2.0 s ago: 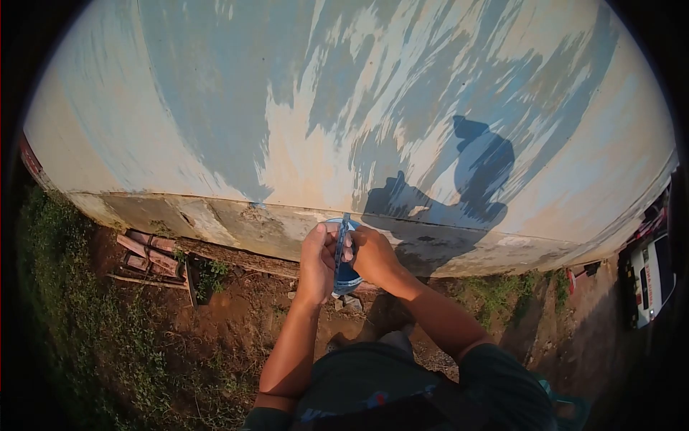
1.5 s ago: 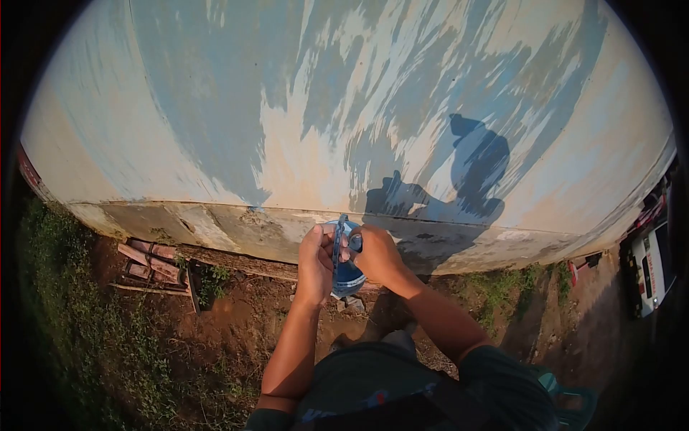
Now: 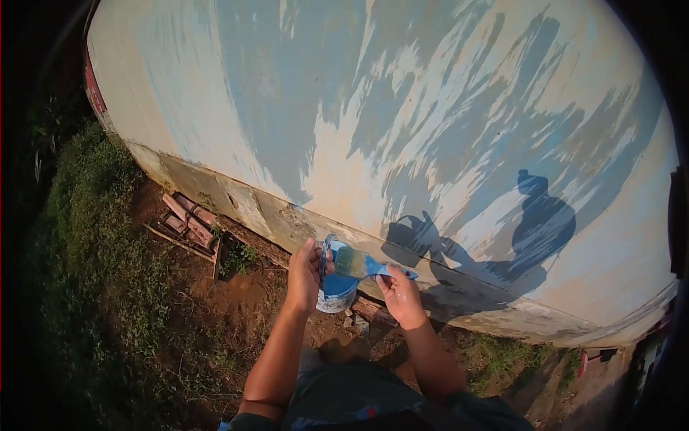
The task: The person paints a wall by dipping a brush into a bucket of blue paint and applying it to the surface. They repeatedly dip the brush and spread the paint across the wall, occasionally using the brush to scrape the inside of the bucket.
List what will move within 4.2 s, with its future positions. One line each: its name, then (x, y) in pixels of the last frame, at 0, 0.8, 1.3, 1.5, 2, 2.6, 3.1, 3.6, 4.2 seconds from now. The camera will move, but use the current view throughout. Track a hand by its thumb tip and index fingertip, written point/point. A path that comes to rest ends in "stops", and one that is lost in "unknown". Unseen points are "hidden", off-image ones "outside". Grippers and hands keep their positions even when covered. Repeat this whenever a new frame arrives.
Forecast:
small blue paint bucket: (335, 278) (272, 241) (265, 240) (267, 242) (269, 246) (267, 249) (276, 245) (274, 249) (255, 241)
blue-handled paintbrush: (368, 266) (327, 173) (331, 211) (329, 192) (338, 172) (339, 214) (344, 216) (330, 173) (317, 180)
left hand: (309, 240)/(324, 248) (270, 228)/(278, 237) (263, 233)/(268, 241) (264, 236)/(269, 243) (266, 238)/(270, 245) (263, 241)/(270, 246) (270, 238)/(275, 244) (268, 241)/(274, 246) (247, 236)/(253, 240)
right hand: (390, 269)/(388, 268) (327, 186)/(327, 180) (332, 219)/(332, 213) (327, 205)/(326, 199) (335, 187)/(334, 180) (336, 234)/(333, 221) (338, 231)/(337, 225) (323, 193)/(320, 186) (314, 198)/(309, 191)

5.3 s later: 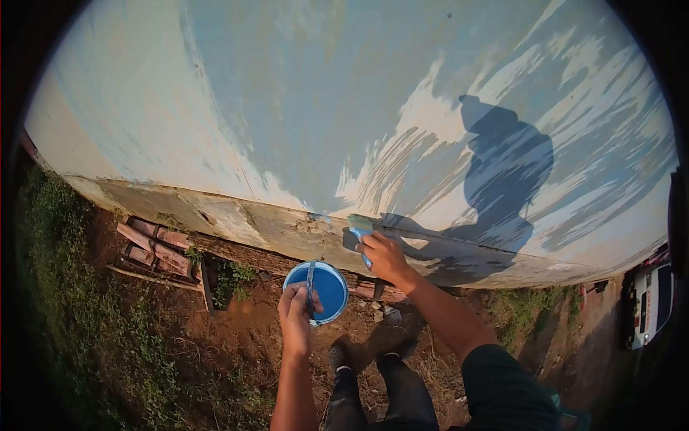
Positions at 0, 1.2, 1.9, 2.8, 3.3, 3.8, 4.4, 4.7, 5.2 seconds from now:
small blue paint bucket: (317, 293) (316, 306) (342, 294) (360, 301) (368, 311) (369, 311) (350, 321) (344, 319) (339, 327)
blue-handled paintbrush: (362, 236) (414, 230) (410, 239) (438, 224) (469, 215) (414, 231) (490, 128) (395, 215) (490, 119)
left hand: (300, 286)/(311, 289) (303, 299)/(312, 301) (334, 291)/(340, 295) (356, 298)/(360, 300) (360, 300)/(365, 306) (355, 298)/(361, 305) (339, 293)/(344, 300) (333, 291)/(339, 297) (322, 287)/(332, 294)
right hand: (366, 254)/(360, 250) (409, 251)/(410, 247) (414, 255)/(415, 250) (432, 248)/(431, 246) (463, 236)/(464, 231) (408, 251)/(407, 249) (477, 176)/(476, 165) (403, 233)/(397, 226) (472, 161)/(474, 149)

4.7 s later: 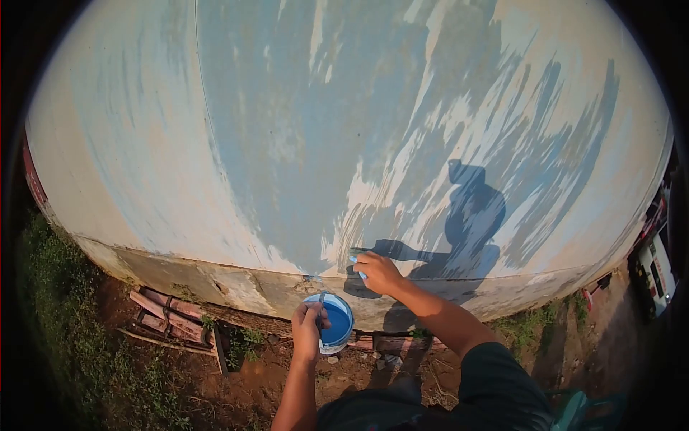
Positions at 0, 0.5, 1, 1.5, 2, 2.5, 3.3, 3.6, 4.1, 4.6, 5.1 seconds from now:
small blue paint bucket: (326, 322) (323, 327) (332, 328) (376, 314) (451, 317) (497, 322) (525, 315) (529, 317) (528, 308) (532, 308) (523, 308)
blue-handled paintbrush: (357, 262) (388, 189) (388, 255) (413, 299) (447, 318) (501, 316) (541, 303) (542, 306) (549, 303) (541, 298) (545, 297)
left hand: (317, 304)/(322, 309) (310, 301)/(317, 306) (315, 298)/(322, 304) (362, 282)/(369, 287) (446, 286)/(450, 297) (510, 299)/(507, 299) (512, 311)/(504, 309) (517, 315)/(514, 307) (517, 311)/(515, 303) (524, 310)/(521, 302) (510, 310)/(507, 304)
right hand: (366, 273)/(360, 268) (385, 216)/(380, 209) (391, 255)/(392, 252) (426, 286)/(429, 287) (450, 309)/(451, 307) (501, 310)/(500, 310) (541, 295)/(539, 294) (542, 299)/(540, 296) (548, 300)/(548, 298) (541, 297)/(539, 293) (553, 297)/(549, 295)

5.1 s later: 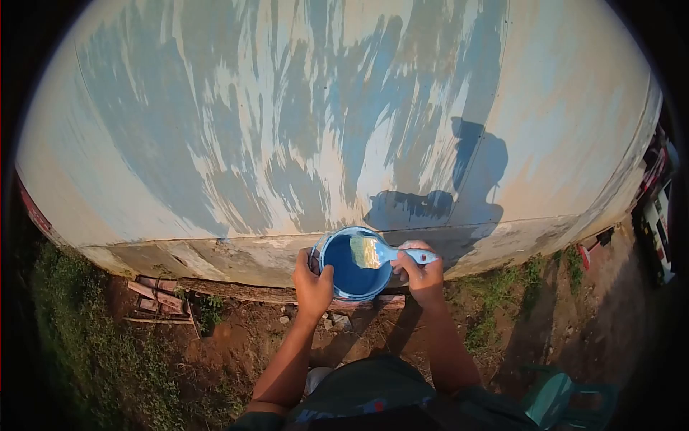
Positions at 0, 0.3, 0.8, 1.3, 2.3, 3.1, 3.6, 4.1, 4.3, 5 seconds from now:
small blue paint bucket: (355, 265) (361, 267) (356, 273) (350, 269) (338, 267) (313, 261) (330, 265) (316, 278) (301, 280) (299, 277)
blue-handled paintbrush: (385, 253) (383, 257) (381, 261) (387, 264) (361, 264) (325, 265) (353, 248) (364, 234) (347, 220) (334, 221)
left hand: (326, 265)/(320, 257) (333, 268)/(326, 251) (332, 274)/(323, 249) (328, 270)/(318, 246) (312, 270)/(305, 246) (293, 259)/(293, 238) (312, 266)/(307, 248) (297, 285)/(289, 267) (284, 288)/(274, 269) (282, 283)/(274, 266)
right hand: (401, 254)/(399, 250) (387, 273)/(391, 262) (388, 274)/(392, 265) (413, 267)/(407, 261) (380, 275)/(383, 265) (334, 274)/(344, 273) (356, 260)/(360, 261) (359, 241)/(358, 245) (343, 232)/(345, 235) (337, 232)/(339, 234)

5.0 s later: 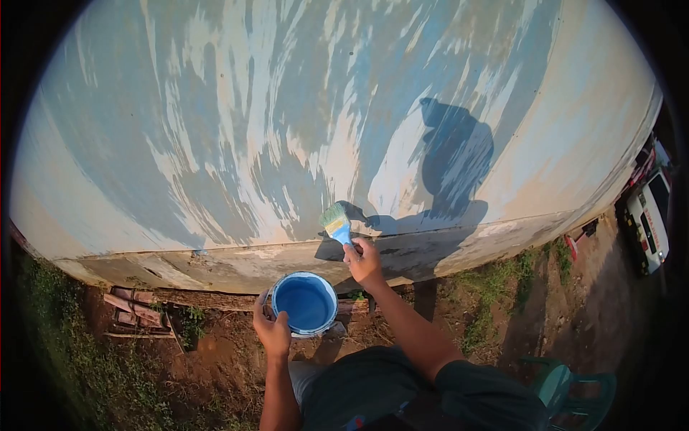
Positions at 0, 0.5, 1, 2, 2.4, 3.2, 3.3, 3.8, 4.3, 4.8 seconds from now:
small blue paint bucket: (304, 305) (293, 305) (301, 307) (304, 298) (290, 300) (296, 296) (299, 297) (300, 300) (309, 300) (331, 299)
blue-handled paintbrush: (340, 230) (384, 242) (386, 248) (352, 209) (373, 231) (367, 224) (350, 208) (371, 240) (391, 223) (387, 212)
left hand: (283, 315)/(269, 293) (271, 314)/(257, 292) (279, 316)/(265, 294) (280, 307)/(268, 285) (268, 309)/(254, 286) (273, 307)/(259, 285) (274, 306)/(261, 284) (277, 309)/(265, 287) (286, 309)/(274, 286) (306, 308)/(293, 284)
right hand: (345, 245)/(346, 246) (379, 250)/(382, 253) (377, 259)/(379, 262) (356, 229)/(355, 236) (370, 238)/(369, 247) (364, 232)/(361, 239) (353, 226)/(351, 232) (371, 248)/(370, 258) (389, 239)/(385, 248) (393, 228)/(392, 236)

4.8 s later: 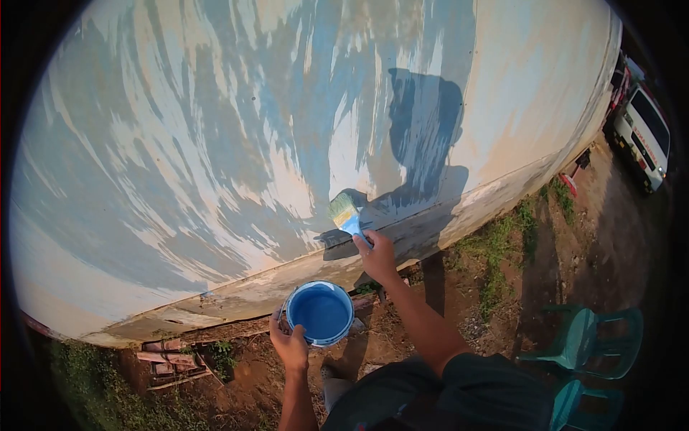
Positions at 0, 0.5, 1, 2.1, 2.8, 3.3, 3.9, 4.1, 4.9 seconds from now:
small blue paint bucket: (320, 314) (321, 309) (326, 308) (345, 304) (318, 316) (271, 332) (257, 337) (251, 340) (329, 288)
blue-handled paintbrush: (350, 221) (374, 209) (395, 233) (392, 215) (337, 212) (340, 251) (318, 246) (314, 238) (361, 250)
left hand: (299, 327)/(283, 309) (300, 324)/(282, 303) (305, 320)/(288, 299) (327, 319)/(305, 299) (297, 332)/(282, 313) (252, 347)/(239, 329) (238, 350)/(224, 330) (235, 354)/(221, 335) (299, 296)/(287, 267)
right hand: (358, 236)/(362, 242) (377, 215)/(375, 226) (396, 240)/(396, 254) (392, 220)/(395, 237) (337, 224)/(335, 235) (341, 256)/(341, 270) (317, 254)/(316, 263) (312, 244)/(315, 256) (399, 245)/(389, 228)

